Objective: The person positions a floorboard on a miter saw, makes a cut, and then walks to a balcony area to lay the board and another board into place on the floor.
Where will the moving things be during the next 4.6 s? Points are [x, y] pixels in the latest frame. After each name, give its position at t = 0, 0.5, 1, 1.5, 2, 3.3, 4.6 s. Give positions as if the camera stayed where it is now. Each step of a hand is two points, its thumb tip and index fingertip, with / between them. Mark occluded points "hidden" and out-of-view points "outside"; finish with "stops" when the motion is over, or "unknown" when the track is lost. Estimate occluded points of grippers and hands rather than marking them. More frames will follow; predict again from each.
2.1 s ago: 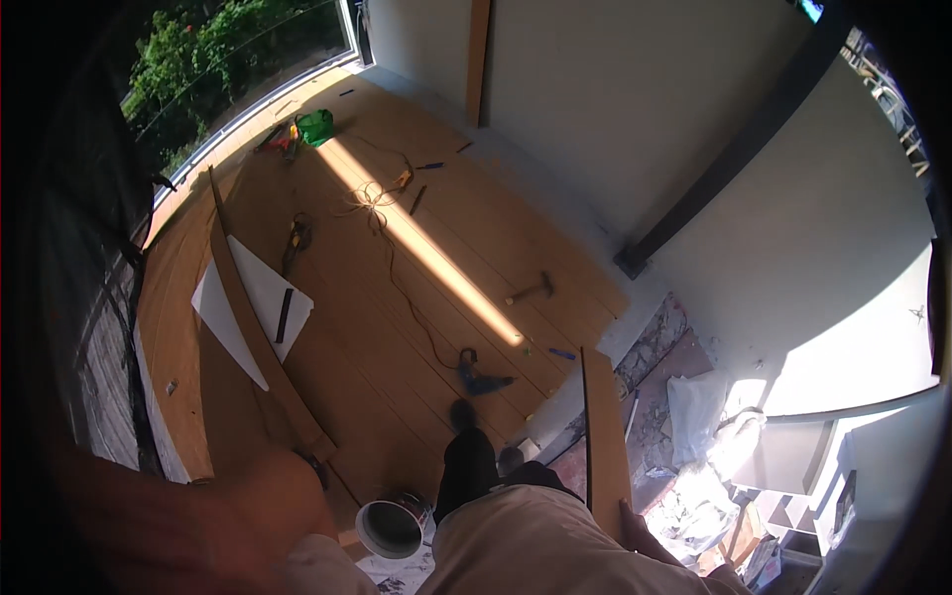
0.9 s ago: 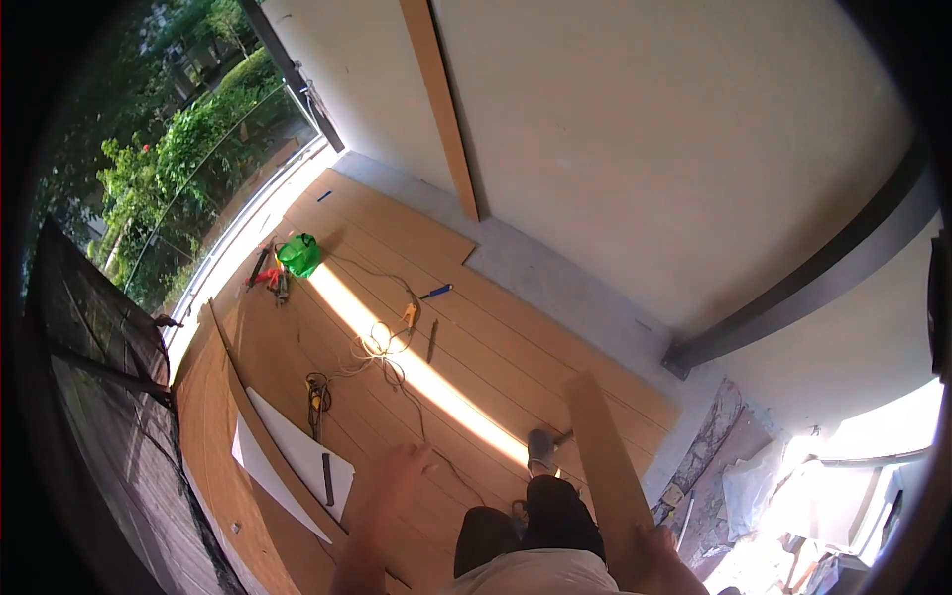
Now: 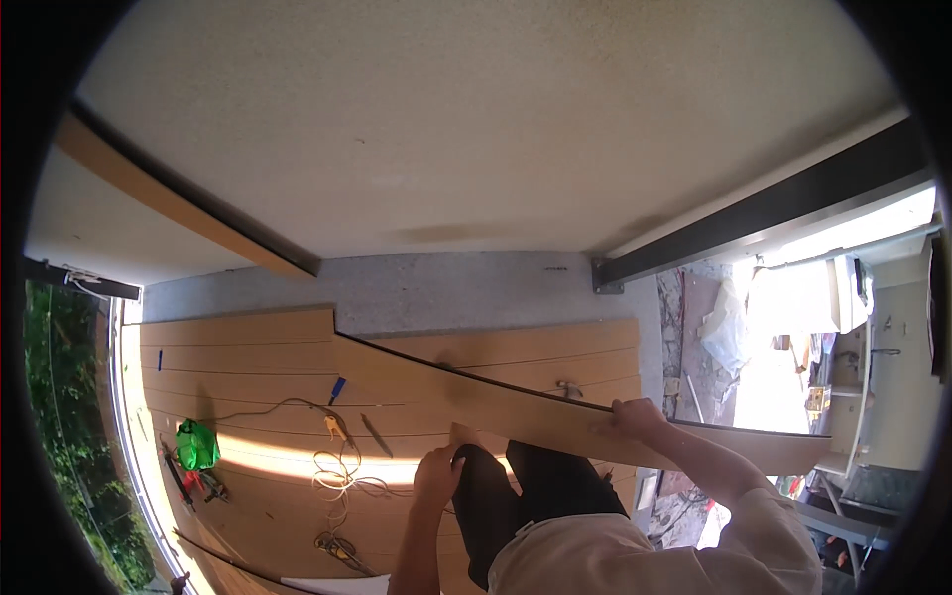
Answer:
long tan floorboard: [558, 422] [497, 351] [497, 319] [505, 316] [474, 312] [448, 317] [452, 323]
left hand: [464, 460]/[455, 448] [444, 341]/[432, 330] [448, 307]/[435, 305] [448, 309]/[438, 305] [469, 304]/[456, 300] [444, 301]/[434, 302] [433, 310]/[426, 306]
right hand: [599, 429]/[621, 414] [523, 352]/[542, 345] [508, 309]/[523, 305] [510, 308]/[524, 303] [521, 305]/[538, 300] [494, 299]/[504, 297] [506, 303]/[508, 301]

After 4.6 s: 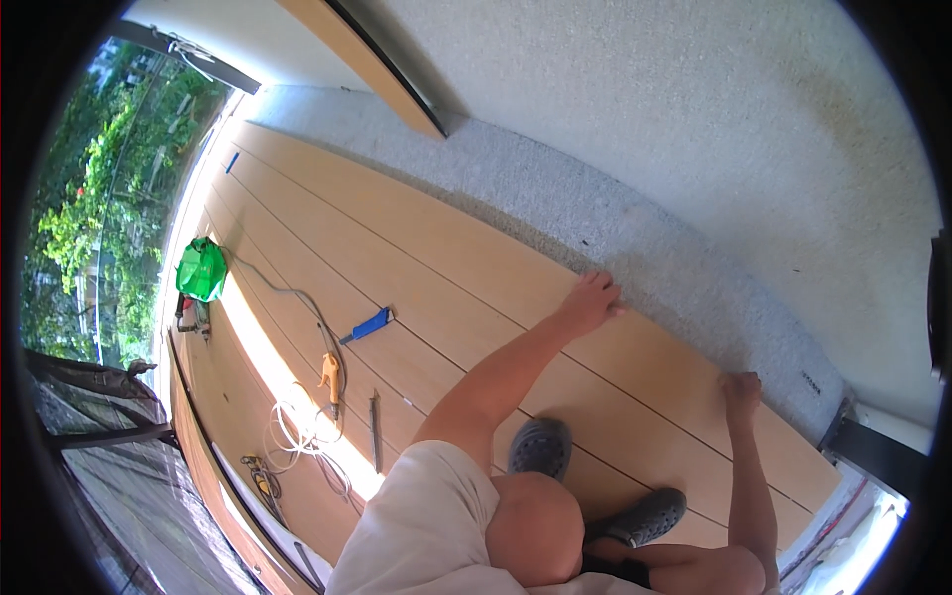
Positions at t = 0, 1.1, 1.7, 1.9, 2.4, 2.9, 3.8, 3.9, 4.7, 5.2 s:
long tan floorboard: [632, 354] [712, 406] [707, 407] [710, 413] [707, 408] [714, 417] [620, 347] [619, 344] [599, 324] [559, 309]
left hand: [620, 312]/[613, 298] [583, 282]/[576, 273] [598, 278]/[587, 274] [620, 273]/[607, 274] [615, 274]/[612, 271] [624, 271]/[619, 270] [556, 237]/[557, 216] [559, 236]/[560, 214] [499, 275]/[501, 250] [485, 287]/[484, 258]
right hand: [726, 383]/[731, 381] [766, 408]/[769, 413] [767, 407]/[770, 416] [765, 411]/[770, 419] [765, 411]/[770, 418] [769, 417]/[771, 424] [785, 415]/[785, 419] [789, 417]/[789, 421] [705, 372]/[701, 349] [589, 321]/[585, 286]

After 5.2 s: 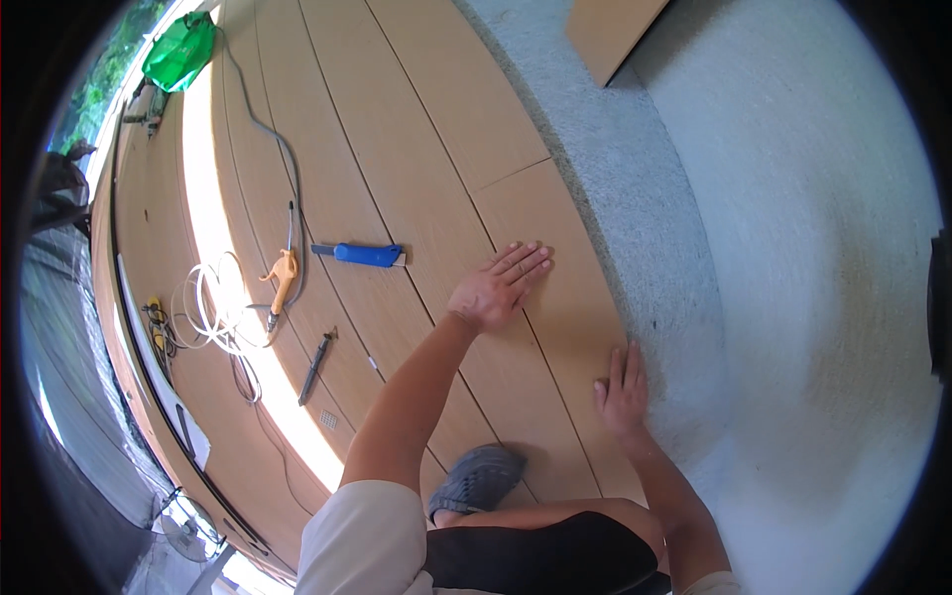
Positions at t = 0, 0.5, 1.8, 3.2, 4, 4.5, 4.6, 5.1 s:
long tan floorboard: [588, 364] [589, 359] [589, 359] [586, 369] [614, 432] [627, 469] stops
left hand: [528, 289]/[550, 259] [530, 288]/[550, 258] [525, 284]/[544, 256] [513, 288]/[539, 258] [533, 261]/[547, 240] [594, 374]/[633, 359] [595, 373]/[631, 359] [597, 391]/[633, 380]
right hand: [599, 381]/[618, 349] [602, 382]/[621, 350] [601, 384]/[621, 352] [597, 382]/[616, 350] [619, 517]/[630, 509] [633, 492]/[656, 488] [633, 492]/[656, 487] [640, 496]/[661, 492]

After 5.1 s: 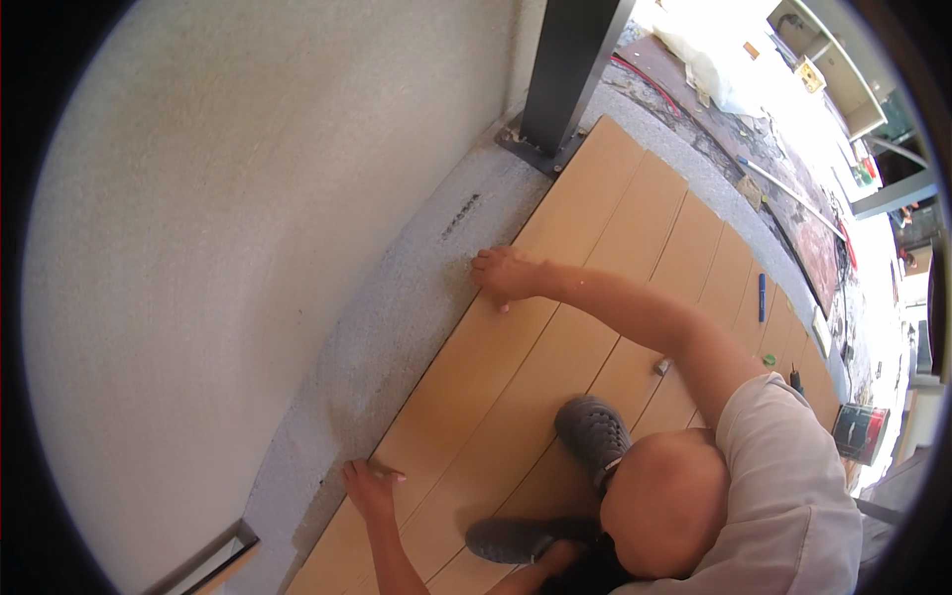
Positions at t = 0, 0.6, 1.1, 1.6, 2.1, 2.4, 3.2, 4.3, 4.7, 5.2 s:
long tan floorboard: [464, 372] [463, 388] [528, 350] [788, 566] hidden hidden hidden hidden hidden hidden
left hand: [398, 481]/[366, 471] [409, 441]/[394, 433] [423, 510]/[414, 495] unknown
right hand: [502, 312]/[482, 286] [560, 261]/[551, 238] [561, 296]/[560, 291] unknown

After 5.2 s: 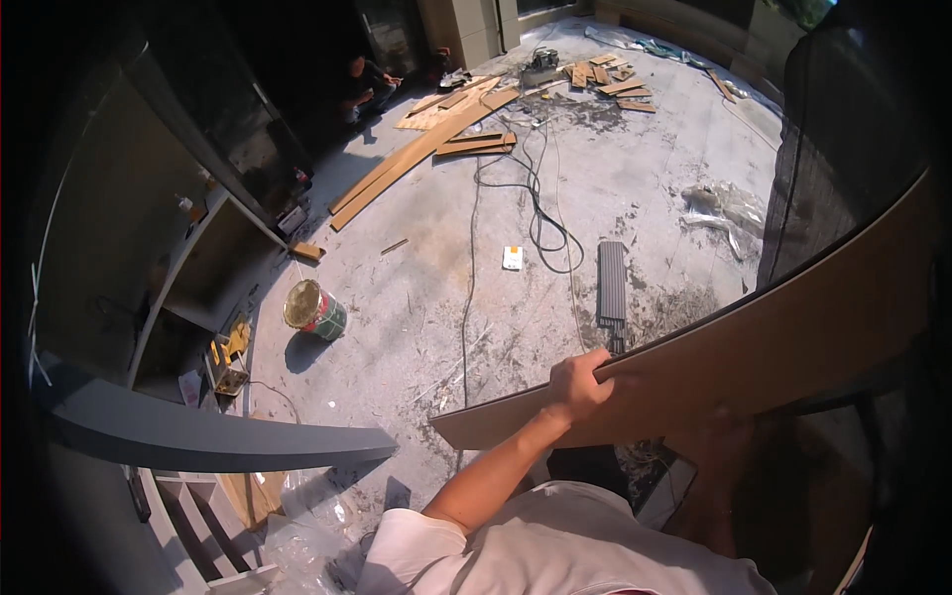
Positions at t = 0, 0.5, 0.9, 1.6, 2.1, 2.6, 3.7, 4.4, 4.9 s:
long tan floorboard: [677, 379] [553, 214] [487, 148] [465, 91] [460, 72] [466, 62] [444, 63] [445, 104] [444, 104]
left hand: [627, 376]/[606, 368] [504, 227]/[483, 243] [451, 167]/[443, 185] [431, 107]/[424, 122] [432, 86]/[427, 100] [442, 70]/[435, 82] [425, 70]/[419, 78] [424, 116]/[419, 123] [424, 117]/[421, 123]
right hand: [717, 404]/[727, 387] [590, 195]/[582, 205] [520, 118]/[515, 131] [494, 68]/[494, 80] [485, 51]/[487, 61] [501, 42]/[504, 52] [469, 48]/[469, 56] [459, 90]/[461, 97] [457, 90]/[460, 96]

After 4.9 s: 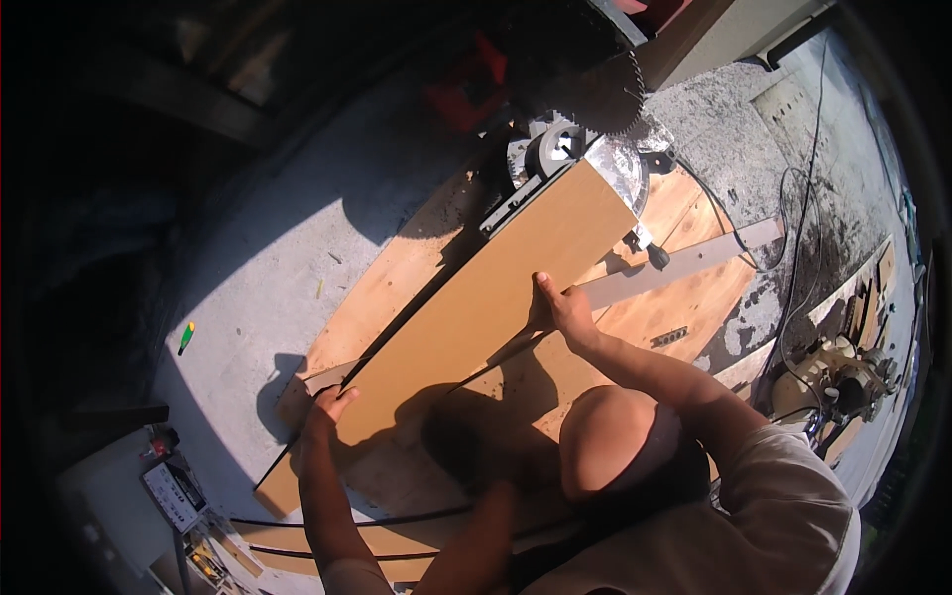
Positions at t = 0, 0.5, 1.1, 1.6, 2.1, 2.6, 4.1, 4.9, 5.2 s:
long tan floorboard: [446, 330] [448, 329] [435, 345] [461, 313] [458, 320] [459, 318] [473, 312] [464, 317] [465, 316]
red miter saw: [577, 97] [577, 97] [577, 97] [577, 97] [577, 97] [577, 97] [605, 146] [612, 151] [613, 151]
left hand: [349, 397]/[342, 395] [482, 265]/[448, 250] [485, 262]/[447, 271] [493, 261]/[447, 246] [506, 258]/[455, 220] [504, 256]/[463, 223] [501, 255]/[452, 228] stops
right hand: [534, 274]/[536, 305] [532, 272]/[533, 303] [542, 269]/[530, 283] [541, 269]/[527, 292] [538, 273]/[528, 298] [562, 272]/[568, 287] [703, 169]/[712, 134] [702, 172]/[712, 126] [706, 166]/[714, 120]

